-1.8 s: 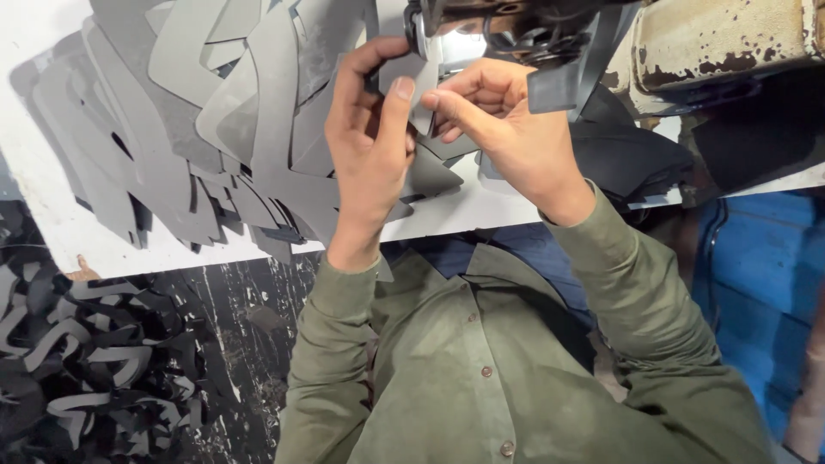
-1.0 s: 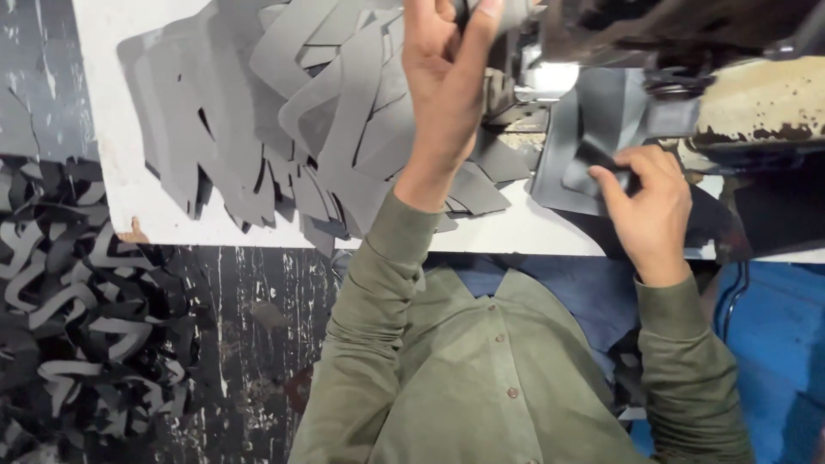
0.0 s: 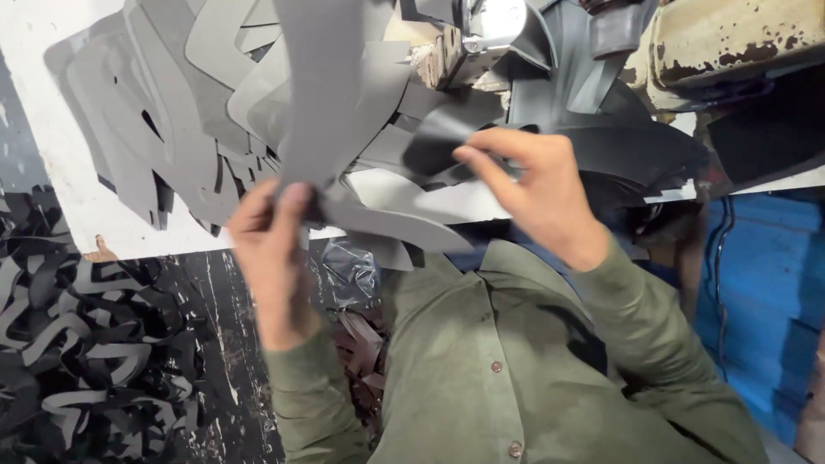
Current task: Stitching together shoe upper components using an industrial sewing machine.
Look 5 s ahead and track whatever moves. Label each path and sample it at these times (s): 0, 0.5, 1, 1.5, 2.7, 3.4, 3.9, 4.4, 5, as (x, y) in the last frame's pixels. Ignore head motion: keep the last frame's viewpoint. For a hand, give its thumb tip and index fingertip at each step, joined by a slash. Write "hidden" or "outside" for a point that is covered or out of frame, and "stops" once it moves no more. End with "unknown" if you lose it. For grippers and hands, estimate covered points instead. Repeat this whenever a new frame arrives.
grey curved shoe lining piece: (322, 148) (439, 186) (445, 170) (433, 138) (452, 92) (473, 61) (458, 77) (452, 63) outside
black curved shoe upper piece: (445, 144) (419, 179) hidden hidden hidden hidden hidden hidden hidden
left hand: (302, 185)/(304, 171) (400, 116)/(441, 95) (446, 109)/(451, 59) (438, 55)/(437, 41) (470, 137)/(447, 88) (443, 39)/(438, 9) (452, 52)/(441, 22) (447, 93)/(441, 46) (424, 15)/outside
right hand: (466, 153)/(467, 142) (471, 245)/(468, 241) (433, 232)/(441, 231) (435, 205)/(433, 202) (494, 116)/(494, 101) (507, 90)/(519, 78) (477, 119)/(468, 113) (483, 100)/(470, 104) (517, 116)/(519, 99)

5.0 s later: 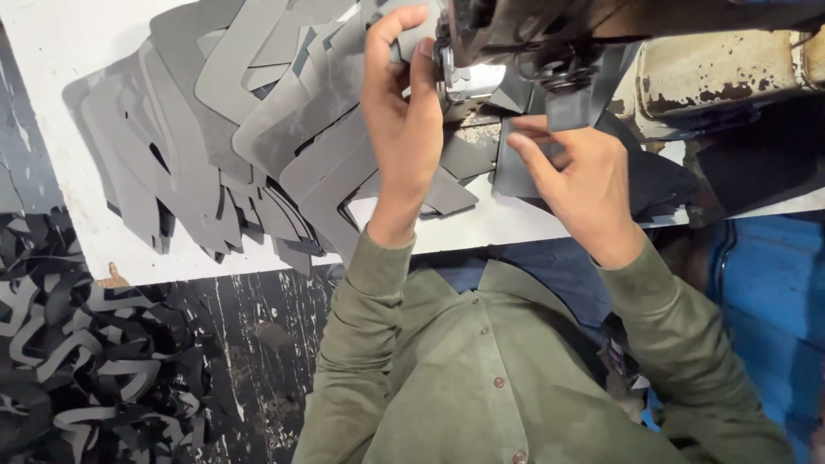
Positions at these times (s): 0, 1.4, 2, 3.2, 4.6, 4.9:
grey curved shoe lining piece: hidden (435, 211) (439, 175) (444, 148) (446, 116) (440, 116)
black curved shoe upper piece: (528, 161) (420, 217) hidden hidden hidden hidden
left hand: (424, 51)/(421, 28) (418, 162)/(446, 135) (443, 113)/(442, 87) (452, 94)/(435, 68) (442, 95)/(435, 64) (436, 136)/(433, 90)
right hand: (512, 140)/(514, 125) (470, 274)/(461, 269) (428, 243)/(433, 243) (469, 178)/(469, 176) (466, 153)/(454, 147) (467, 147)/(451, 151)

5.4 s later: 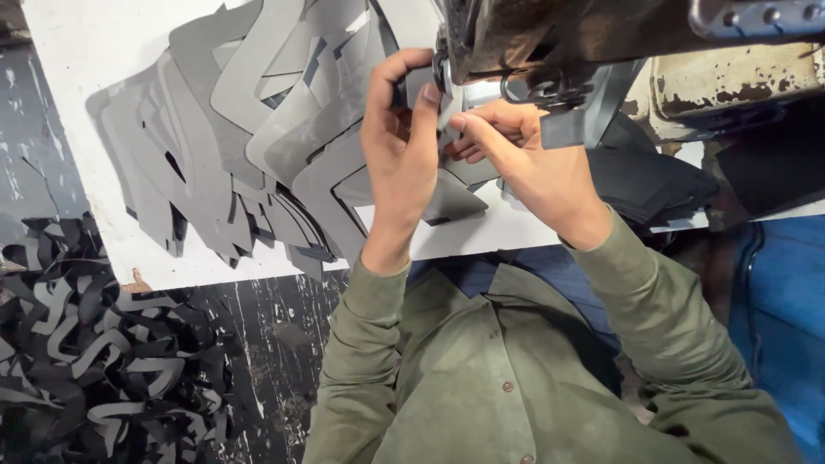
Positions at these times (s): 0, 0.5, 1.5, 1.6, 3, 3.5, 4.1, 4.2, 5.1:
grey curved shoe lining piece: (436, 88) (385, 56) hidden hidden hidden hidden hidden hidden hidden
grey curved shoe lining piece: hidden hidden (421, 233) (437, 228) (430, 177) (436, 156) (445, 121) (448, 118) (428, 130)
black curved shoe upper piece: hidden (538, 161) (426, 192) (451, 198) hidden hidden hidden hidden hidden
left hand: (431, 88)/(427, 66) (381, 132)/(347, 85) (384, 186)/(421, 164) (409, 179)/(438, 149) (442, 122)/(430, 88) (438, 121)/(417, 82) (437, 131)/(420, 99) (428, 114)/(416, 87) (423, 147)/(419, 107)
right hand: (463, 126)/(450, 132) (537, 161)/(562, 151) (464, 275)/(454, 272) (469, 284)/(463, 281) (445, 229)/(439, 224) (466, 177)/(462, 169) (484, 124)/(506, 112) (482, 129)/(501, 116) (462, 142)/(452, 145)

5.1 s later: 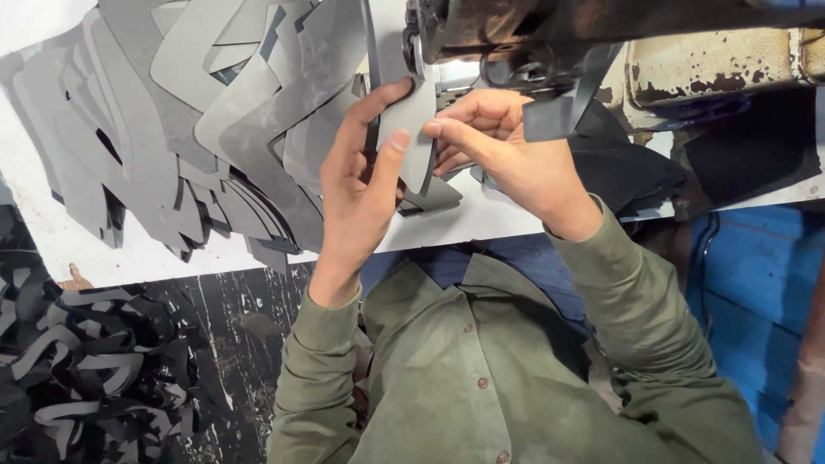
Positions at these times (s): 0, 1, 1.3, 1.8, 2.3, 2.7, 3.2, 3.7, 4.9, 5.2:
grey curved shoe lining piece: (406, 113) (342, 37) hidden hidden hidden hidden hidden hidden hidden hidden
grey curved shoe lining piece: hidden (229, 139) (236, 132) (218, 213) (387, 235) (412, 214) (407, 191) (399, 168) (409, 126) (424, 105)
black curved shoe upper piece: hidden (524, 155) (540, 135) (457, 167) (387, 178) (395, 244) hidden hidden hidden hidden
left hand: (400, 133)/(395, 88) (327, 96)/(317, 67) (257, 154)/(226, 136) (225, 222)/(228, 214) (356, 192)/(396, 172) (403, 164)/(423, 120) (414, 141)/(411, 102) (420, 109)/(397, 64) (424, 144)/(399, 104) (405, 96)/(391, 60)
right hand: (442, 128)/(432, 131) (531, 155)/(556, 126) (557, 127)/(566, 131) (474, 183)/(469, 181) (445, 265)/(433, 257) (443, 278)/(433, 268) (406, 263)/(409, 260) (411, 236)/(412, 229) (451, 125)/(464, 112) (463, 122)/(485, 105)

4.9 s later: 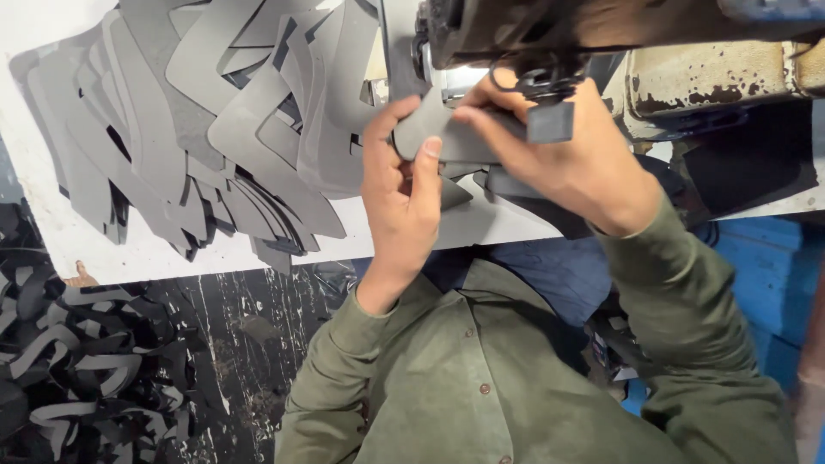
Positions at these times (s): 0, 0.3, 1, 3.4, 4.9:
grey curved shoe lining piece: (423, 126) (438, 106) (420, 117) (411, 56) (411, 56)
pile of grey shoe lining pieces: (193, 129) (193, 129) (193, 129) hidden (206, 157)
left hand: (436, 145)/(413, 105) (420, 97)/(407, 62) (418, 106)/(407, 73) unknown
right hand: (465, 125)/(477, 113) (476, 123)/(499, 107) (446, 162)/(433, 161) (566, 193)/(595, 161) (560, 202)/(585, 172)

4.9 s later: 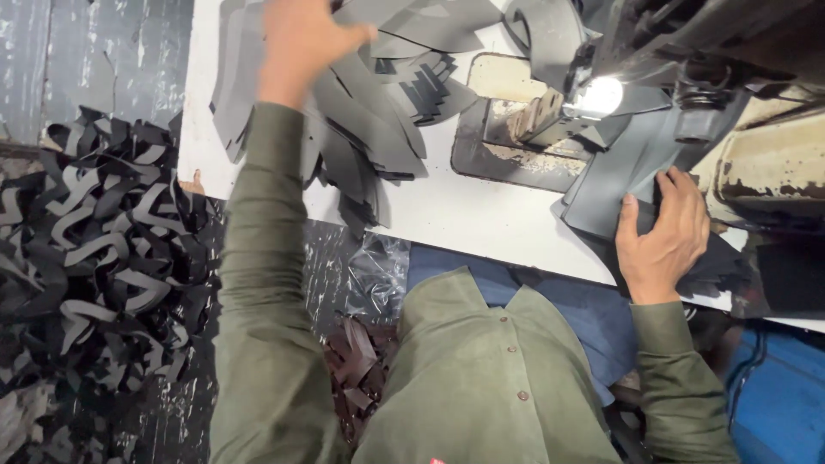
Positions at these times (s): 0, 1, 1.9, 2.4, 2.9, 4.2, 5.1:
pile of grey shoe lining pieces: (342, 84) (383, 109) (412, 95) stops
grey curved shoe lining piece: hidden (408, 91) (408, 81) (533, 133) (546, 186) (538, 169) (543, 143)
black curved shoe upper piece: (619, 193) (619, 193) (634, 184) (513, 190) (512, 180) hidden hidden
left hand: (359, 27)/outside (319, 137)/(298, 124) (416, 100)/(408, 86) (485, 182)/(492, 168) (539, 108)/(558, 93) (567, 107)/(573, 89) (575, 107)/(577, 72)
right hand: (630, 204)/(660, 183) (403, 225)/(410, 170) (665, 191)/(666, 187) (526, 191)/(523, 189) (550, 263)/(540, 258) (508, 224)/(505, 227) (544, 193)/(538, 186)

